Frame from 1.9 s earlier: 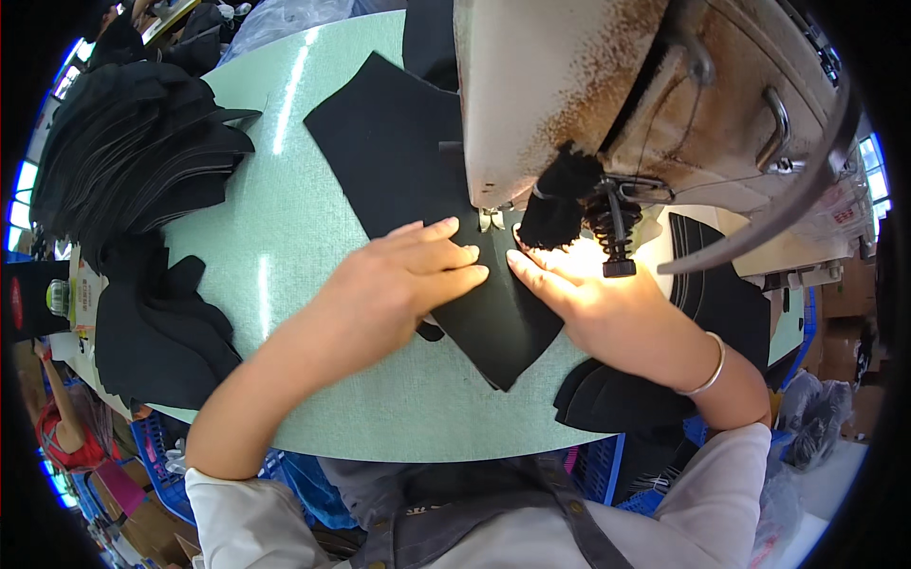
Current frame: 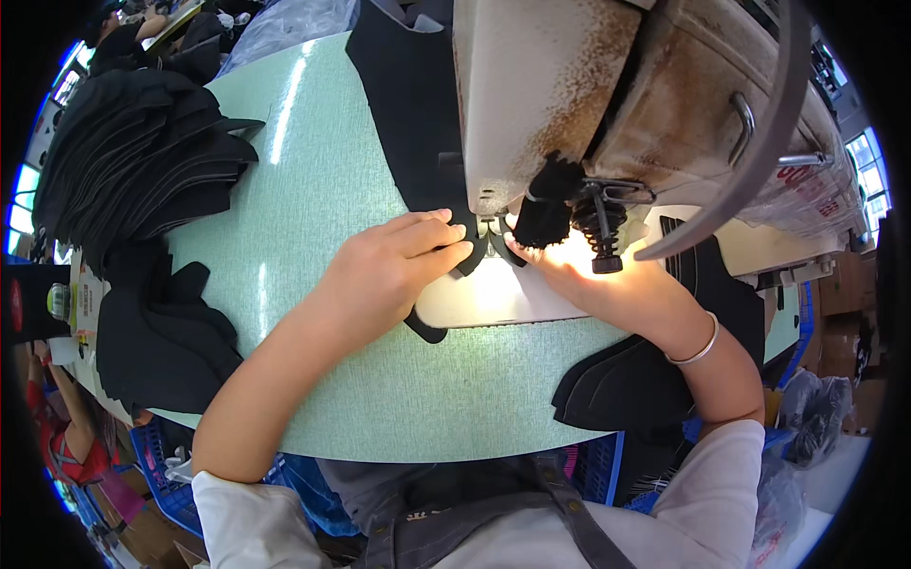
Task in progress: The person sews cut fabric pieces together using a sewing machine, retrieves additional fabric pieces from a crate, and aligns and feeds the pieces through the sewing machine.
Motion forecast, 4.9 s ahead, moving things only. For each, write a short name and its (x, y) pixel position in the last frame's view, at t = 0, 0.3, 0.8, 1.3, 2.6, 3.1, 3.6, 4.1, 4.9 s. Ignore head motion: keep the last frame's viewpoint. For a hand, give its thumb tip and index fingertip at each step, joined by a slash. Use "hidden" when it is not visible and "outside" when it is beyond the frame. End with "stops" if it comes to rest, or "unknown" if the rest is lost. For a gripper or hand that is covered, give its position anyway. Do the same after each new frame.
joined black fabric panels: (424, 128) (424, 126) (421, 118) (426, 112) hidden (421, 95) stops
black curved fabric panel: (161, 339) (161, 339) (161, 339) (161, 339) (169, 336) (162, 354) (441, 312) (450, 325) (451, 329)
black curved fabric panel: (705, 334) (705, 334) (705, 334) (705, 334) (690, 343) (699, 347) (553, 325) stops
left hand: (430, 270)/(456, 252) (427, 266)/(459, 247) (433, 280)/(464, 243) (442, 270)/(463, 226) (144, 375)/(131, 330) (120, 354)/(104, 291) (453, 365)/(465, 318) (444, 378)/(470, 298) (460, 380)/(484, 296)
right hand: (546, 264)/(528, 248) (544, 264)/(527, 251) (538, 255)/(519, 245) (535, 253)/(510, 236) (672, 400)/(694, 341) (716, 354)/(739, 290) (562, 350)/(528, 295) (547, 353)/(522, 285) (546, 376)/(519, 307)

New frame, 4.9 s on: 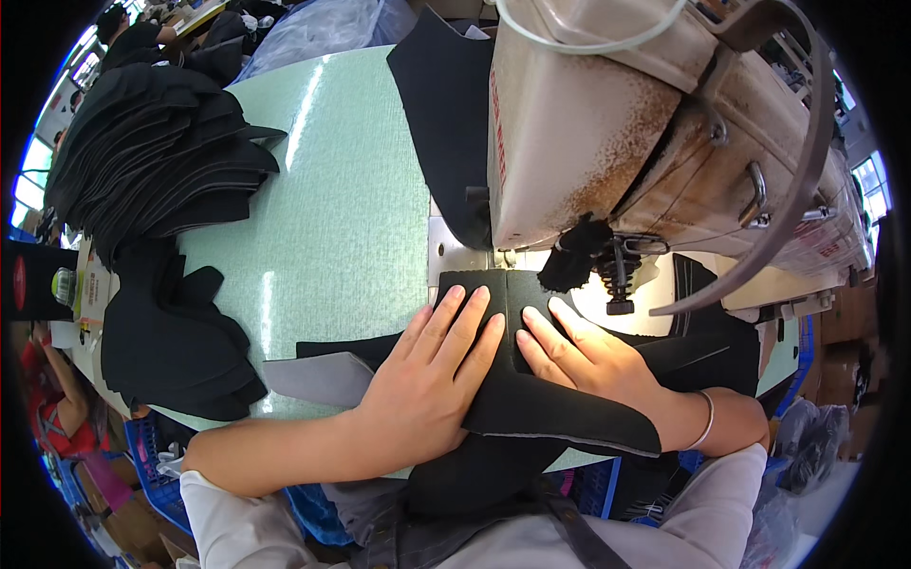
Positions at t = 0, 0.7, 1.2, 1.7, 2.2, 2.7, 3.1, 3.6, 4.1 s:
black curved fabric panel: (463, 353) (459, 341) (461, 337) (465, 330) (461, 316) (452, 291) (436, 289) (430, 274) (435, 250)
black curved fabric panel: (555, 356) (553, 350) (554, 344) (555, 336) (559, 316) (559, 302) (558, 298) (556, 293) (569, 305)
left hand: (467, 402)/(495, 323) (462, 402)/(494, 316) (461, 397)/(497, 310) (463, 391)/(497, 301) (445, 379)/(496, 305) (429, 351)/(490, 300) (427, 354)/(490, 316) (453, 364)/(504, 314) (424, 329)/(493, 302)
right hand: (550, 402)/(529, 334) (544, 389)/(524, 327) (546, 384)/(526, 322) (550, 371)/(526, 317) (566, 366)/(524, 309) (577, 337)/(530, 299) (552, 343)/(536, 323) (566, 351)/(541, 312) (610, 315)/(591, 295)

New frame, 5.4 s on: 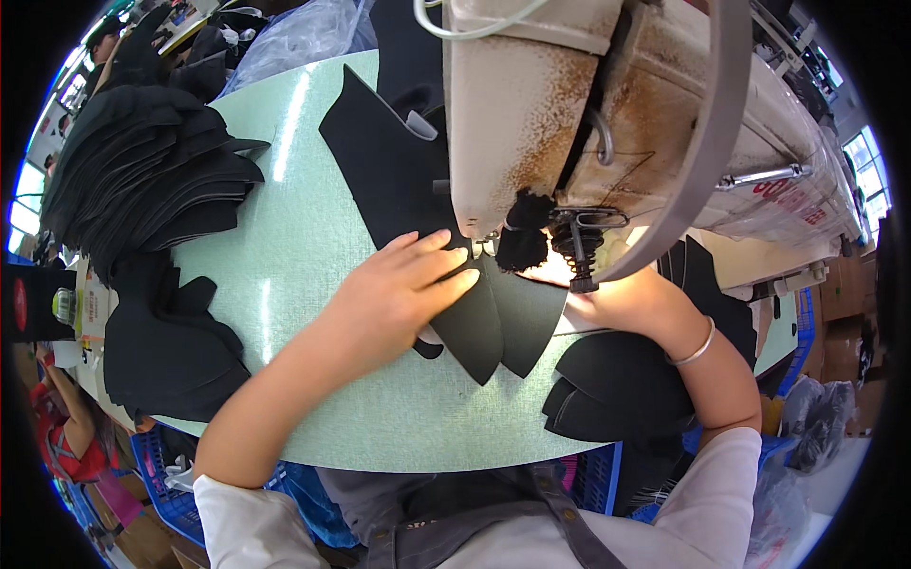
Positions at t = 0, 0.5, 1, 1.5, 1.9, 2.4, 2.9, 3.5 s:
black curved fabric panel: (413, 213) (411, 212) (410, 197) (411, 177) (411, 152) (413, 149) (412, 135) (407, 114)
black curved fabric panel: (532, 299) (516, 294) (517, 281) (503, 280) (500, 261) (497, 256) (497, 236) hidden
left hand: (422, 309)/(473, 284) (424, 324)/(459, 299) (437, 339)/(464, 305) (436, 316)/(457, 291) (424, 289)/(450, 267) (429, 290)/(452, 269) (426, 286)/(453, 253) (265, 372)/(224, 281)
right hand: (567, 293)/(559, 281) (553, 325)/(508, 298) (550, 327)/(516, 303) (536, 304)/(528, 292) (540, 285)/(538, 271) (539, 288)/(534, 273) (530, 278)/(487, 253) (633, 360)/(626, 296)

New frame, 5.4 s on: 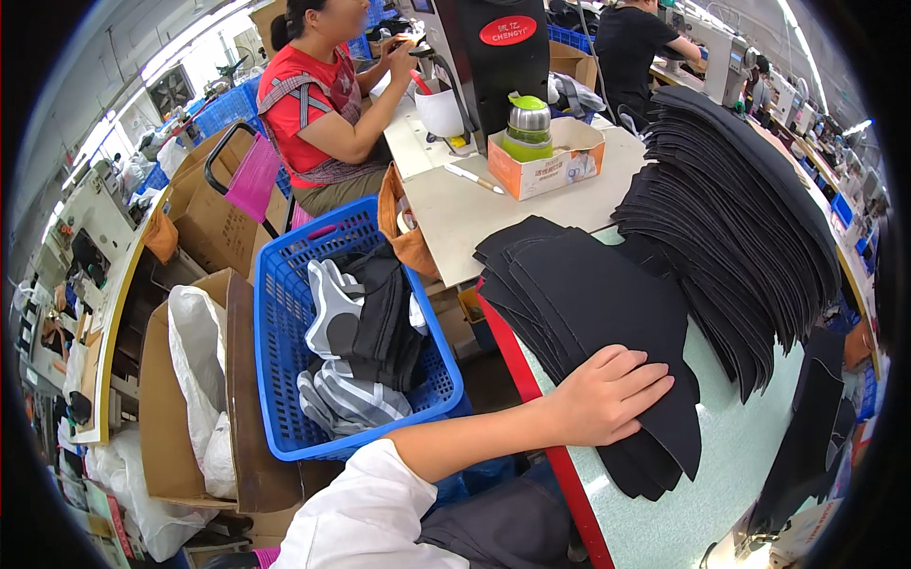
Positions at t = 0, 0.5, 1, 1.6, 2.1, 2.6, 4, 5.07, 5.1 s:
black curved fabric panel: (605, 320) (605, 320) (605, 320) (608, 331) (599, 292) (623, 318) (689, 552) stops
left hand: (628, 418)/(669, 381) (623, 412)/(668, 378) (613, 397)/(661, 371) (604, 391)/(651, 363) (626, 347)/(659, 323) (627, 355)/(691, 316) outside/(714, 556) outside/(708, 562) outside/(708, 562)

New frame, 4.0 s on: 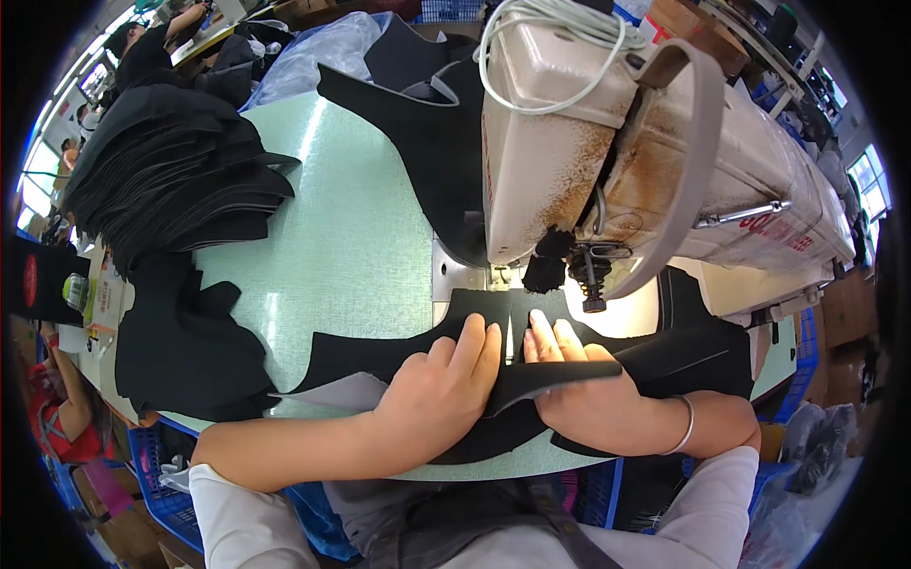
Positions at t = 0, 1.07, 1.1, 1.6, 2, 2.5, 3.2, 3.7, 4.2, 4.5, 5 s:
black curved fabric panel: (455, 356) (454, 366) (454, 366) (454, 367) (454, 361) (457, 350) (459, 345) (455, 339) (456, 329) (454, 315) (448, 331)
black curved fabric panel: (562, 356) (556, 358) (555, 359) (554, 354) (555, 353) (556, 344) (555, 342) (551, 337) (553, 331) (556, 321) (566, 322)
left hand: (466, 384)/(489, 327) (489, 389)/(494, 336) (488, 389)/(495, 336) (484, 394)/(504, 339) (485, 388)/(504, 338) (488, 377)/(505, 324) (481, 379)/(500, 320) (480, 368)/(497, 317) (470, 376)/(487, 336) (472, 358)/(491, 320) (435, 396)/(497, 338)
right hand: (551, 390)/(537, 345) (546, 393)/(535, 344) (545, 392)/(536, 344) (544, 384)/(528, 337) (546, 385)/(528, 334) (540, 375)/(526, 342) (547, 376)/(526, 326) (548, 361)/(534, 327) (551, 373)/(526, 334) (551, 355)/(537, 331) (551, 403)/(520, 367)

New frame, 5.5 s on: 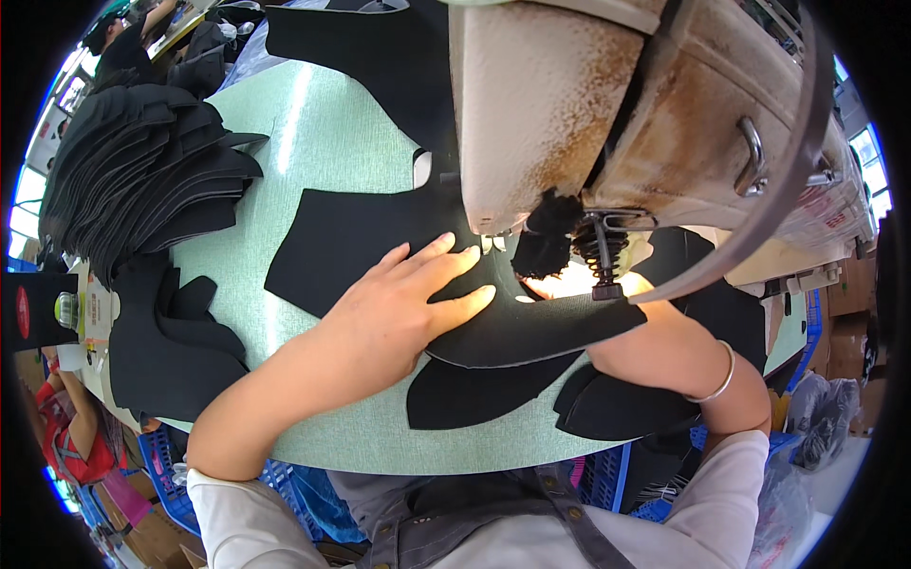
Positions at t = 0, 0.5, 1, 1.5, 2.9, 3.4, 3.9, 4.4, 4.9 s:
black curved fabric panel: (420, 270) (421, 254) (423, 226) (427, 209) (419, 159) (421, 132) (420, 128) (421, 120) (416, 112)
black curved fabric panel: (552, 287) (552, 285) (544, 299) (542, 302) (513, 282) (508, 256) (507, 246) (509, 233) hidden
left hand: (415, 337)/(480, 296) (434, 331)/(482, 291) (421, 309)/(484, 280) (415, 294)/(470, 272) (454, 306)/(481, 287) (440, 274)/(466, 259) (445, 278)/(466, 264) (441, 280)/(467, 250) (242, 404)/(193, 313)
right hand: (564, 328)/(555, 315) (557, 329)/(536, 294) (566, 320)/(541, 285) (577, 294)/(565, 283) (555, 308)/(541, 292) (558, 290)/(552, 278) (560, 286)/(556, 280) (557, 281)/(522, 257) (654, 394)/(645, 316)

